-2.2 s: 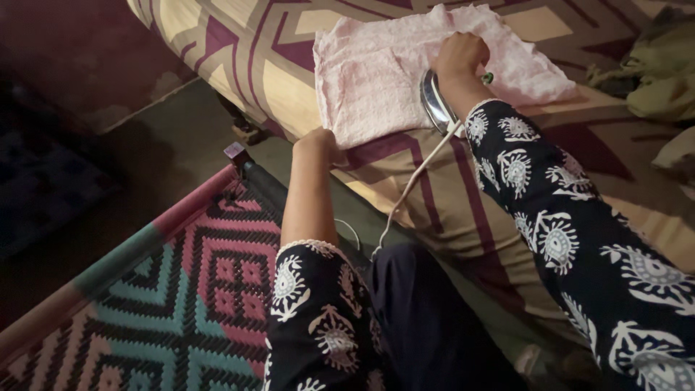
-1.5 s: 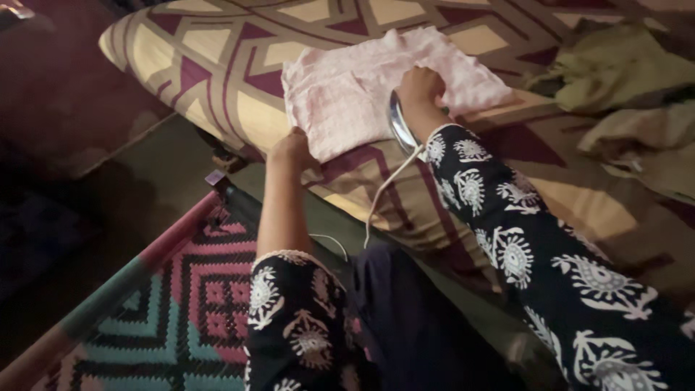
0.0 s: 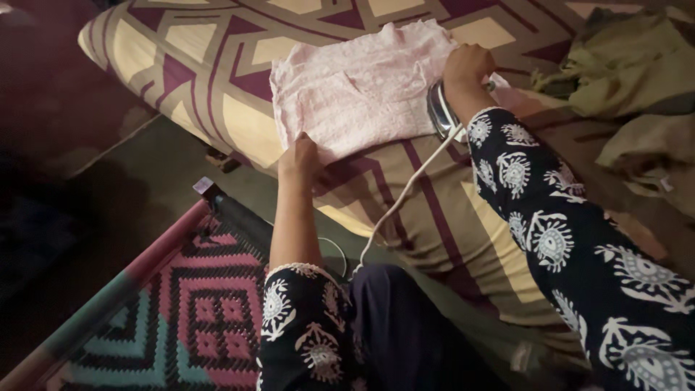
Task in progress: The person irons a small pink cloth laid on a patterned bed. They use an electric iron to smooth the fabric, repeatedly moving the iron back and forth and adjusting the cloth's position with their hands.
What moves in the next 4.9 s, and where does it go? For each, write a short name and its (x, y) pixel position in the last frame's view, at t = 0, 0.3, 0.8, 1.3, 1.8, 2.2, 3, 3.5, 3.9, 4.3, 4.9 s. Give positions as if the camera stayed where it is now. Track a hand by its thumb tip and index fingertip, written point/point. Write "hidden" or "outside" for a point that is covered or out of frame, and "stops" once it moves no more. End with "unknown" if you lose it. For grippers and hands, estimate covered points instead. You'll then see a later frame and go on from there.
corded electric iron: (451, 108) (450, 109) (454, 117) (456, 119) (455, 110) (457, 104) (463, 110) (461, 111) (459, 110) (458, 106) (465, 95)
left hand: (323, 171)/(302, 137) (323, 173)/(300, 138) (334, 186)/(311, 150) (307, 187)/(285, 160) (355, 163)/(336, 149) (330, 160)/(329, 156) (306, 151)/(302, 150) (306, 151)/(300, 148) (312, 162)/(303, 154) (313, 172)/(303, 163) (319, 170)/(310, 170)
right hand: (465, 63)/(465, 67) (465, 64)/(465, 68) (467, 80)/(467, 78) (469, 78)/(470, 77) (466, 70)/(466, 72) (461, 69)/(467, 66) (475, 74)/(480, 70) (477, 75)/(476, 72) (475, 71)/(474, 71) (470, 67)/(474, 66) (476, 54)/(479, 54)

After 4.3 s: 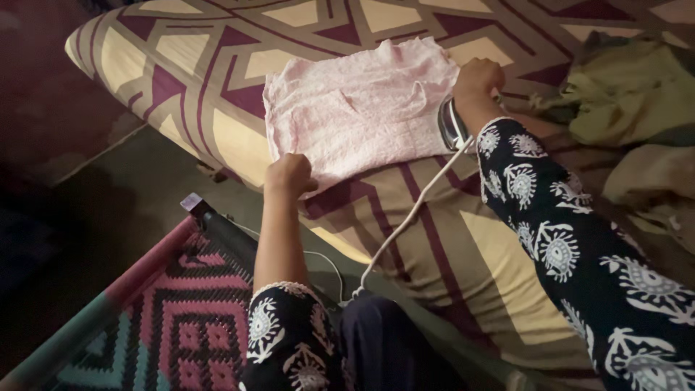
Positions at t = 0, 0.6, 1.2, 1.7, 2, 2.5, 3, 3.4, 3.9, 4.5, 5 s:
corded electric iron: (459, 121) (466, 110) (477, 121) (477, 119) (476, 120) (471, 125) (472, 125) (458, 135) (457, 127) (451, 127) (445, 137)
left hand: (312, 186)/(302, 176) (318, 184)/(310, 183) (302, 199)/(294, 189) (290, 186)/(280, 177) (289, 183)/(284, 183) (293, 175)/(284, 174) (289, 177)/(285, 176) (297, 174)/(290, 173) (290, 181)/(285, 180) (293, 183)/(287, 184) (295, 186)/(285, 191)
right hand: (472, 82)/(475, 82) (478, 70)/(480, 69) (497, 82)/(497, 79) (496, 78)/(498, 80) (492, 80)/(494, 81) (480, 92)/(485, 88) (460, 100)/(481, 94) (441, 122)/(464, 100) (436, 109)/(461, 94) (434, 108)/(460, 93) (427, 129)/(447, 102)

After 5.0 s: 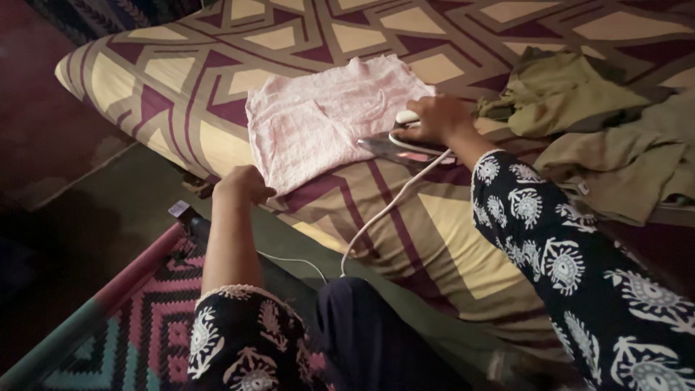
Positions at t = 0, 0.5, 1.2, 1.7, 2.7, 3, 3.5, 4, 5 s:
corded electric iron: (410, 144) (407, 131) (416, 136) (416, 140) (419, 126) (421, 134) (428, 136) (427, 136) (446, 132)
left hand: (271, 193)/(261, 198) (275, 194)/(264, 199) (268, 196)/(258, 201) (281, 199)/(273, 204) (265, 206)/(255, 208) (269, 204)/(260, 205) (274, 190)/(270, 195) (268, 182)/(262, 187) (272, 179)/(262, 174)
right hand: (394, 137)/(412, 113) (395, 116)/(422, 101) (427, 104)/(430, 101) (428, 104)/(429, 105) (440, 92)/(440, 93) (443, 98)/(442, 99) (447, 98)/(446, 98) (424, 115)/(445, 102) (436, 100)/(468, 102)

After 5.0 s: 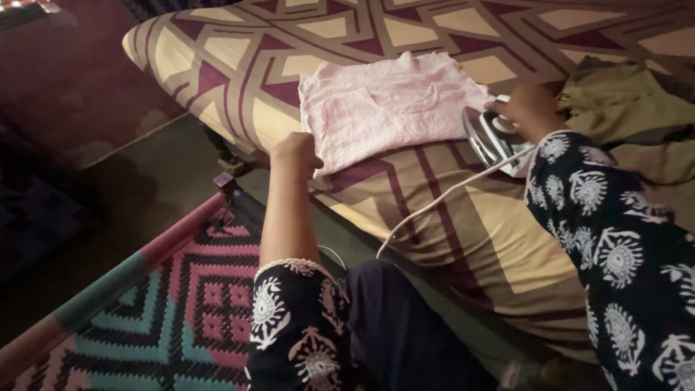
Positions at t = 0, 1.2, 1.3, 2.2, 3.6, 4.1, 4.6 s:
small pink cloth: (390, 106) (390, 106) (390, 106) (405, 100) (458, 174) (428, 160) (399, 140)
corded electric iron: (500, 139) (594, 160) stops
left hand: (317, 167)/(307, 162) (326, 183)/(315, 174) (327, 181)/(315, 171) (351, 198)/(337, 154) (272, 211)/(277, 204) (275, 178)/(274, 175) (287, 131)/(260, 128)
right hand: (485, 109)/(517, 114) (623, 100)/(657, 90) (608, 80)/(629, 64) (467, 154)/(468, 129) (512, 178)/(489, 179) (499, 178)/(493, 175) (451, 122)/(478, 103)

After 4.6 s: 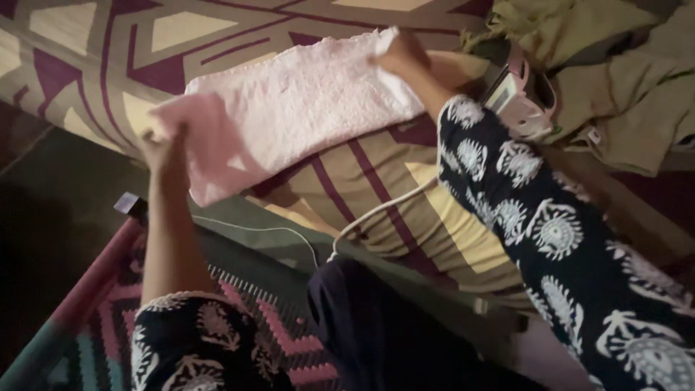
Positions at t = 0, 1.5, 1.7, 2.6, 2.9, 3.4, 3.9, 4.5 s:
small pink cloth: (299, 109) (281, 92) stops
corded electric iron: (519, 98) (519, 98) (519, 98) (514, 80) (491, 77) (404, 51) (366, 75) (373, 75)
left hand: (184, 120)/(153, 123) (270, 85)/(237, 54) (262, 99)/(223, 74) (255, 174)/(232, 169) (225, 169)/(222, 148) (207, 155)/(203, 163) (215, 152)/(210, 152) (220, 169)/(208, 168)
right hand: (373, 62)/(398, 33) (273, 71)/(277, 31) (303, 65)/(314, 30) (558, 32)/(560, 39) (529, 52)/(529, 58) (401, 7)/(405, 5) (368, 32)/(386, 7) (387, 38)/(388, 37)

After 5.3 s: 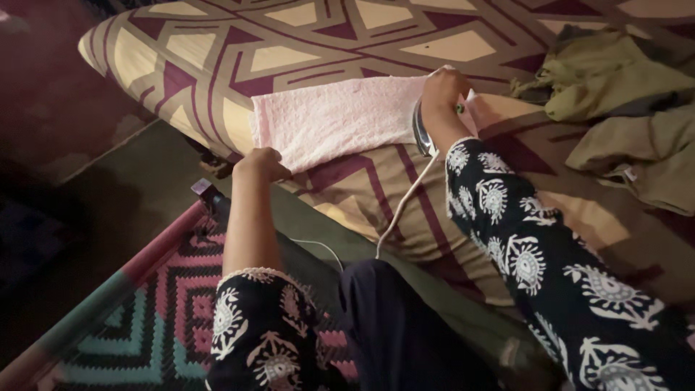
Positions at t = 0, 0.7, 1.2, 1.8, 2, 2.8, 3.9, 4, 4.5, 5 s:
left hand: (286, 178)/(279, 160) (276, 177)/(262, 155) (262, 187)/(253, 175) (292, 178)/(275, 161) (302, 190)/(279, 171) (267, 187)/(257, 175) (275, 188)/(267, 180) (273, 190)/(264, 180) (265, 189)/(257, 186) (275, 188)/(266, 182)

